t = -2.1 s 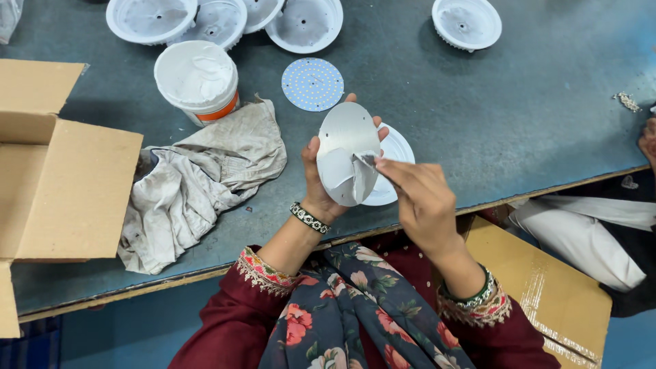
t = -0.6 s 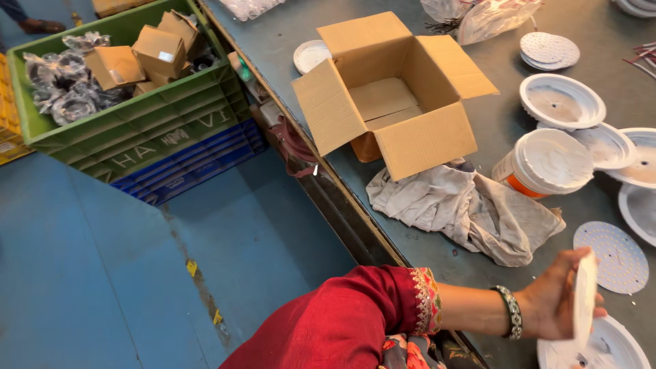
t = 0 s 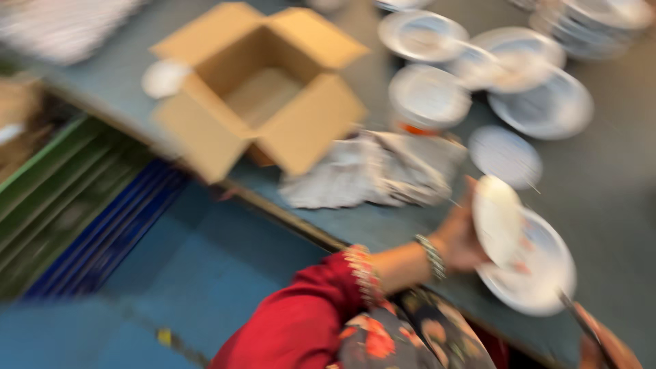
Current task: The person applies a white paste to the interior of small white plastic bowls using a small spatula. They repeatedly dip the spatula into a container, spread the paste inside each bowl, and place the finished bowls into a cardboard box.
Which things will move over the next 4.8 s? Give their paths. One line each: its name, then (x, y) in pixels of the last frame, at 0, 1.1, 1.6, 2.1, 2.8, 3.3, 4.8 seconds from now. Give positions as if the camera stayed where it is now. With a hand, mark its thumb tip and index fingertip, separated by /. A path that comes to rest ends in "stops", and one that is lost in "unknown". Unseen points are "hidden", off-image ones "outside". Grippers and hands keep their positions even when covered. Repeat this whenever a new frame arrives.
round LED circuit plate: (498, 220) (559, 280) (494, 189) (482, 175) (487, 168) (474, 160) (517, 232)
small flat spatula: (580, 318) (572, 303) (646, 307) (484, 113) (447, 100) (523, 102) (578, 237)
left hand: (463, 180)/(518, 205) (557, 271)/(577, 235) (471, 155)/(522, 154) (468, 145)/(515, 151) (472, 138)/(516, 146) (452, 128)/(503, 136) (511, 226)/(536, 184)
right hand: (563, 299)/(571, 289) (583, 336)/(592, 315) (648, 312)/(655, 305) (503, 118)/(491, 109) (456, 100)/(446, 97) (534, 114)/(535, 99) (581, 238)/(590, 227)

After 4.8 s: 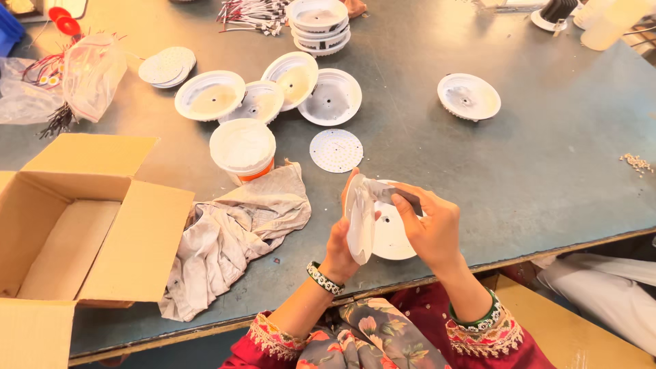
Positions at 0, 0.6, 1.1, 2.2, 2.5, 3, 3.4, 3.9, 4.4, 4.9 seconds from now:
round LED circuit plate: (359, 218) (358, 218) (354, 213) (385, 234) (389, 233) (394, 229) (388, 225) (407, 221) (428, 240) (415, 236)
small flat spatula: (395, 195) (377, 205) (356, 206) (405, 219) (411, 231) (417, 232) (427, 249) (480, 245) (455, 231) (444, 277)
left hand: (342, 223)/(354, 171) (347, 225)/(351, 174) (334, 212)/(350, 176) (348, 200)/(399, 188) (355, 201)/(401, 189) (364, 200)/(407, 188) (356, 203)/(395, 192) (377, 200)/(417, 192) (405, 222)/(435, 195) (395, 215)/(415, 191)
right hand: (396, 195)/(396, 182) (373, 208)/(372, 194) (370, 224)/(362, 211) (435, 233)/(416, 227) (439, 246)/(423, 240) (436, 261)/(422, 241) (438, 282)/(427, 260) (498, 269)/(495, 253) (471, 249)/(468, 237) (470, 294)/(462, 283)

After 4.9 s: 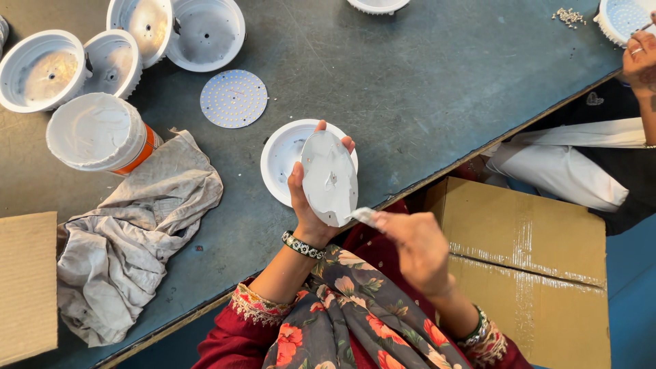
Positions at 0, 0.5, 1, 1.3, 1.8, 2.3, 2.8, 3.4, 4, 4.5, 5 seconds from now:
round LED circuit plate: (329, 178) (338, 183) (335, 181) (330, 171) (344, 189) (341, 187) (332, 186) (315, 182) (234, 162) (213, 142) (206, 142)
small flat spatula: (366, 216) (364, 209) (373, 201) (361, 209) (386, 170) (351, 176) (351, 162) (354, 186) (393, 139) (79, 103) (80, 107)
left hand: (294, 164)/(323, 125) (310, 170)/(329, 129) (303, 165)/(332, 129) (299, 155)/(316, 122) (320, 196)/(339, 132) (326, 197)/(335, 131) (294, 168)/(338, 129) (278, 148)/(330, 125) (180, 140)/(227, 107) (161, 130)/(198, 89) (159, 131)/(198, 94)
right hand: (395, 226)/(383, 219) (384, 214)/(376, 204) (397, 207)/(388, 200) (387, 218)/(375, 211) (396, 176)/(395, 164) (362, 194)/(360, 180) (380, 176)/(366, 172) (383, 199)/(364, 196) (404, 143)/(403, 124) (84, 90)/(71, 97) (113, 115)/(117, 113)

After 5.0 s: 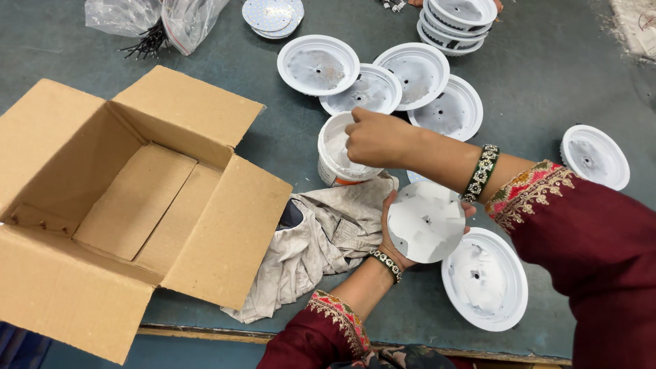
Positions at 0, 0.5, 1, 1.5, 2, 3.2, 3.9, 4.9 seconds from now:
round LED circuit plate: (426, 221) (424, 223) (424, 223) (420, 226) (429, 252) (469, 296) (485, 304) (492, 317)
small flat spatula: (387, 152) (382, 152) (376, 153) (475, 210) (482, 307) (523, 362) (512, 360) (520, 353)
left hand: (389, 184)/(454, 188) (388, 189)/(445, 182) (389, 190)/(443, 183) (383, 190)/(436, 182) (393, 223)/(429, 211) (444, 267)/(475, 242) (476, 282)/(493, 247) (485, 287)/(508, 267)
right hand: (370, 153)/(374, 153) (385, 154)/(390, 156) (383, 154)/(373, 149) (484, 217)/(481, 201) (497, 328)/(492, 312) outside outside/(526, 362) outside/(541, 367)

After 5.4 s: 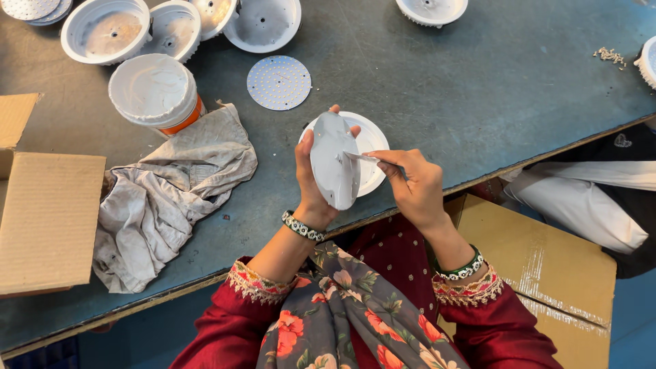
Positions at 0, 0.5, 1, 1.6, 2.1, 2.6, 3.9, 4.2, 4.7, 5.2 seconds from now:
round LED circuit plate: (335, 161) (322, 150) (325, 148) (338, 151) (356, 165) (364, 168) (357, 169) (358, 170) (351, 163) (347, 164)
small flat spatula: (367, 158) (357, 189) (365, 192) (375, 173) (398, 142) (392, 142) (370, 157) (368, 148) (361, 163) (341, 179)
left hand: (304, 134)/(335, 110) (284, 125)/(316, 105) (295, 133)/(313, 99) (320, 142)/(325, 101) (334, 152)/(353, 114) (362, 176)/(359, 114) (336, 142)/(353, 113) (337, 140)/(357, 112) (325, 134)/(342, 111) (314, 129)/(352, 120)
right hand: (381, 162)/(373, 151) (378, 197)/(369, 187) (381, 196)/(376, 186) (382, 174)/(377, 166) (402, 145)/(399, 132) (398, 139)/(394, 129) (382, 163)/(381, 148) (380, 156)/(380, 143) (370, 168)/(366, 154) (376, 190)/(354, 182)

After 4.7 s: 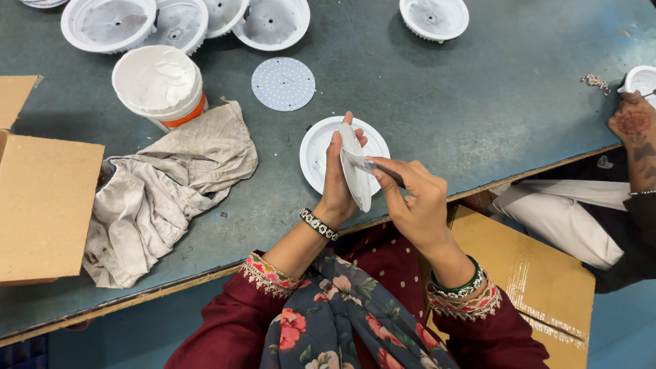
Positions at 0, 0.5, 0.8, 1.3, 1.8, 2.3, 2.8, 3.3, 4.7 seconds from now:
round LED circuit plate: (355, 167) (351, 167) (353, 171) (340, 166) (347, 159) (347, 161) (464, 118) (560, 50) (560, 50)
small flat spatula: (368, 166) (348, 180) (362, 191) (397, 212) (446, 196) (471, 189) (524, 214) (479, 190) hidden
white plastic bowl housing: (343, 159) (343, 159) (343, 159) (343, 159) (343, 159) (343, 159) (465, 117) (560, 49) (560, 49)
left hand: (333, 136)/(349, 116) (322, 130)/(358, 126) (320, 129)/(367, 130) (302, 131)/(349, 123) (380, 174)/(375, 124) (336, 161)/(321, 144) (436, 124)/(434, 117) (299, 148)/(289, 117) (237, 183)/(229, 174)
right hand: (376, 171)/(374, 157) (380, 193)/(361, 183) (390, 202)/(378, 198) (425, 221)/(418, 218) (457, 206)/(455, 196) (482, 198)/(483, 188) (532, 222)/(535, 216) (491, 192)/(493, 181) (486, 217)/(488, 217)

